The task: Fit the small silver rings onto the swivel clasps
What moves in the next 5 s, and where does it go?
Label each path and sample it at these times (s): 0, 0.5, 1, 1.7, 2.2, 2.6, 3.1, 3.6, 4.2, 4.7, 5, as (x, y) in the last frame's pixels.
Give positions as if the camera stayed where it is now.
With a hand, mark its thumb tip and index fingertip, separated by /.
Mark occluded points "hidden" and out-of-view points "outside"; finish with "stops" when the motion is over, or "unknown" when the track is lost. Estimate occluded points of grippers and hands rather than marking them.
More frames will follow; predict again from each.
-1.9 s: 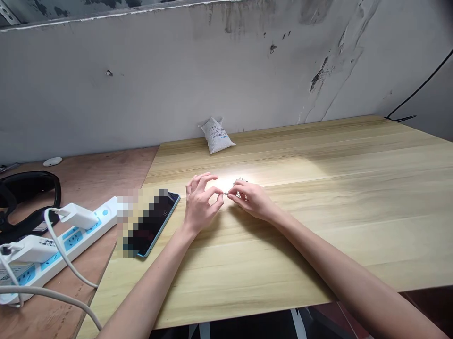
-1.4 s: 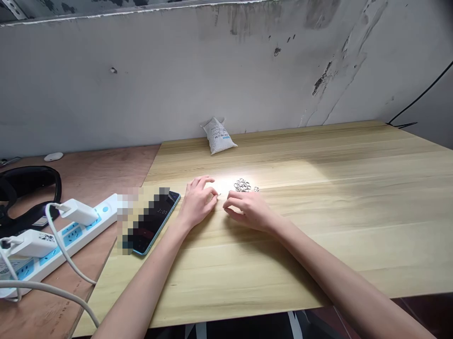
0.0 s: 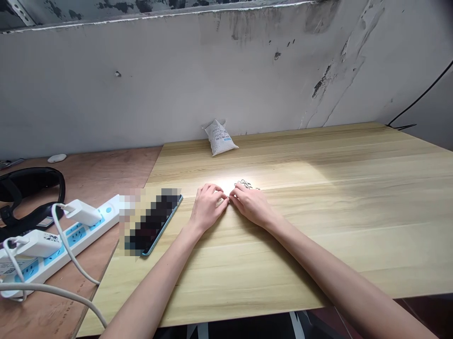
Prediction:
left hand: (228, 199)/(227, 201) (226, 196)/(227, 199) (226, 195)/(230, 193) (227, 197)/(230, 196) (229, 195)/(229, 200) (228, 197)/(229, 198) (224, 196)/(227, 198) (234, 195)/(235, 196) (231, 194)/(233, 191) (229, 194)/(231, 195) (227, 192)/(226, 196)
right hand: (232, 195)/(232, 199) (230, 198)/(223, 197) (229, 194)/(226, 197) (230, 197)/(226, 204) (232, 196)/(230, 199) (232, 194)/(232, 199) (233, 198)/(229, 200) (234, 193)/(231, 196) stops

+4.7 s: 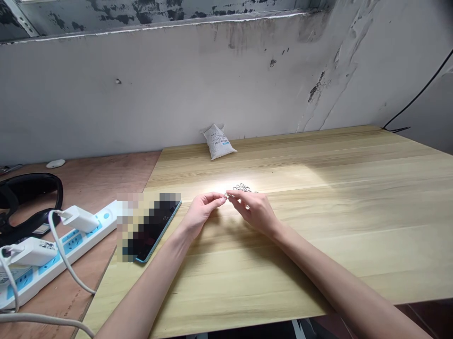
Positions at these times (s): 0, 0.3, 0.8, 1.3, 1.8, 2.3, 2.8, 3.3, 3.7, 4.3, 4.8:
silver swivel clasp: (226, 195) (227, 195) (227, 198) (230, 199) (223, 203) (229, 201) (229, 202) (240, 211) hidden hidden hidden
small silver ring: hidden (224, 195) (225, 198) (226, 199) (222, 203) (226, 201) (223, 198) (216, 203) (221, 204) hidden hidden
left hand: (227, 199)/(229, 199) (225, 197)/(225, 200) (224, 199)/(225, 200) (223, 201)/(225, 201) (222, 205)/(225, 205) (223, 203)/(226, 205) (219, 199)/(221, 199) (210, 203)/(213, 207) (214, 205)/(220, 199) (218, 216)/(225, 215) (231, 208)/(233, 205)
right hand: (232, 199)/(226, 196) (231, 198)/(228, 198) (229, 202)/(231, 206) (233, 195)/(237, 208) (228, 207)/(225, 205) (234, 202)/(234, 205) (231, 206)/(238, 208) (242, 213)/(244, 216) (251, 206)/(253, 212) (249, 198)/(249, 203) (242, 201)/(244, 205)

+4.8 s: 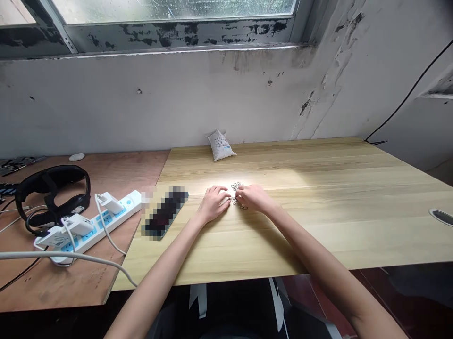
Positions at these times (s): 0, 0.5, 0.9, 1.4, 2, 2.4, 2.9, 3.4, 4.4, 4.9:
silver swivel clasp: (234, 198) (230, 193) (227, 192) (227, 194) (226, 192) (227, 192) (226, 194) (226, 197) (227, 196) (228, 192)
left hand: (229, 200)/(231, 198) (226, 195)/(226, 196) (226, 194)/(226, 196) (225, 194)/(227, 194) (224, 193)/(225, 195) (225, 193)/(225, 195) (225, 195)/(225, 196) (224, 198)/(225, 199) (222, 194)/(222, 195) (219, 193)/(220, 194)
right hand: (238, 195)/(240, 199) (235, 193)/(235, 195) (228, 196)/(226, 197) (232, 196)/(227, 198) (232, 195)/(226, 197) (231, 196)/(225, 195) (232, 198)/(226, 197) (228, 199)/(226, 199) (227, 197)/(229, 205) (232, 192)/(230, 197)

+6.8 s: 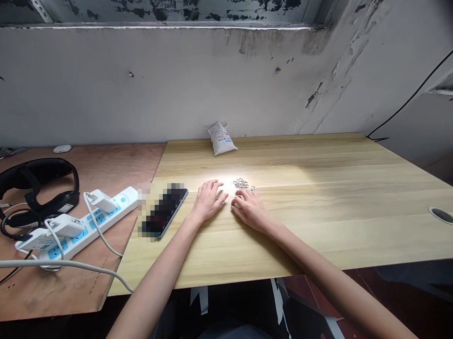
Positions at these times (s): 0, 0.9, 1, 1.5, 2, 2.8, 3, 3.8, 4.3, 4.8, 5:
left hand: (226, 195)/(224, 186) (229, 206)/(230, 191) (228, 212)/(228, 195) (235, 195)/(235, 193) (229, 191)/(231, 192) (228, 191)/(232, 190) (230, 191)/(232, 191) (229, 191)/(232, 193) stops
right hand: (234, 206)/(233, 205) (255, 202)/(252, 196) (248, 195)/(246, 193) (241, 190)/(242, 194) (231, 187)/(231, 189) (232, 187)/(231, 190) (232, 187)/(231, 190) (232, 190)/(230, 192) stops

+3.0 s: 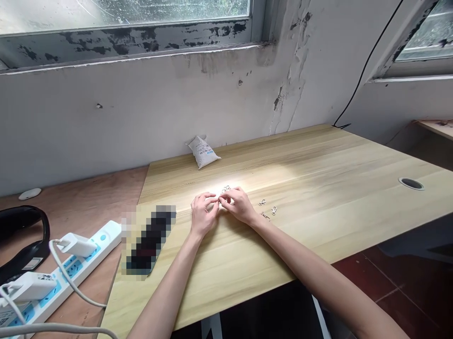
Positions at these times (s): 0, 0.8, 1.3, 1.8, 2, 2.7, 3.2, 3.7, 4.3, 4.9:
silver swivel clasp: (219, 199) (219, 201) (218, 202) (218, 202) (217, 203) (218, 201) (219, 205) (223, 207) hidden hidden
left hand: (218, 203)/(221, 203) (218, 203)/(221, 205) (219, 205)/(220, 205) (218, 206)/(220, 206) (217, 205)/(218, 207) (217, 204)/(219, 204) (215, 205)/(217, 207) (211, 210)/(212, 212) (208, 217)/(207, 219) (214, 208)/(216, 205)
right hand: (220, 199)/(220, 202) (220, 201)/(219, 205) (220, 202)/(219, 205) (220, 201)/(219, 205) (219, 202)/(218, 206) (220, 202)/(219, 206) (221, 205)/(223, 211) (224, 209)/(223, 210) (226, 200)/(232, 204) (222, 203)/(225, 208)

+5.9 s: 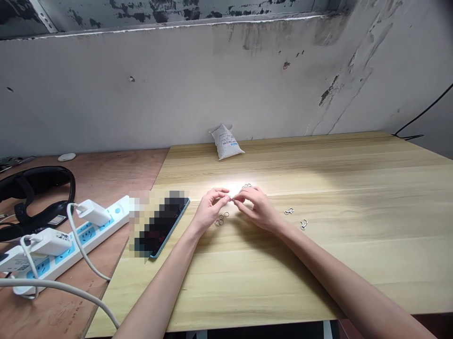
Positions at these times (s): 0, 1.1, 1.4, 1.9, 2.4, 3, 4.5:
silver swivel clasp: (231, 199) (235, 200) stops
left hand: (229, 197)/(232, 201) (231, 202)/(235, 201) (233, 204)/(238, 205) (228, 202)/(230, 202) (232, 202)/(235, 202) stops
right hand: (236, 200)/(235, 205) (235, 200)/(238, 206) (236, 202)/(240, 208) (238, 204)/(236, 206) (237, 206)/(232, 207) (241, 205)/(241, 214) (241, 205)/(236, 206)

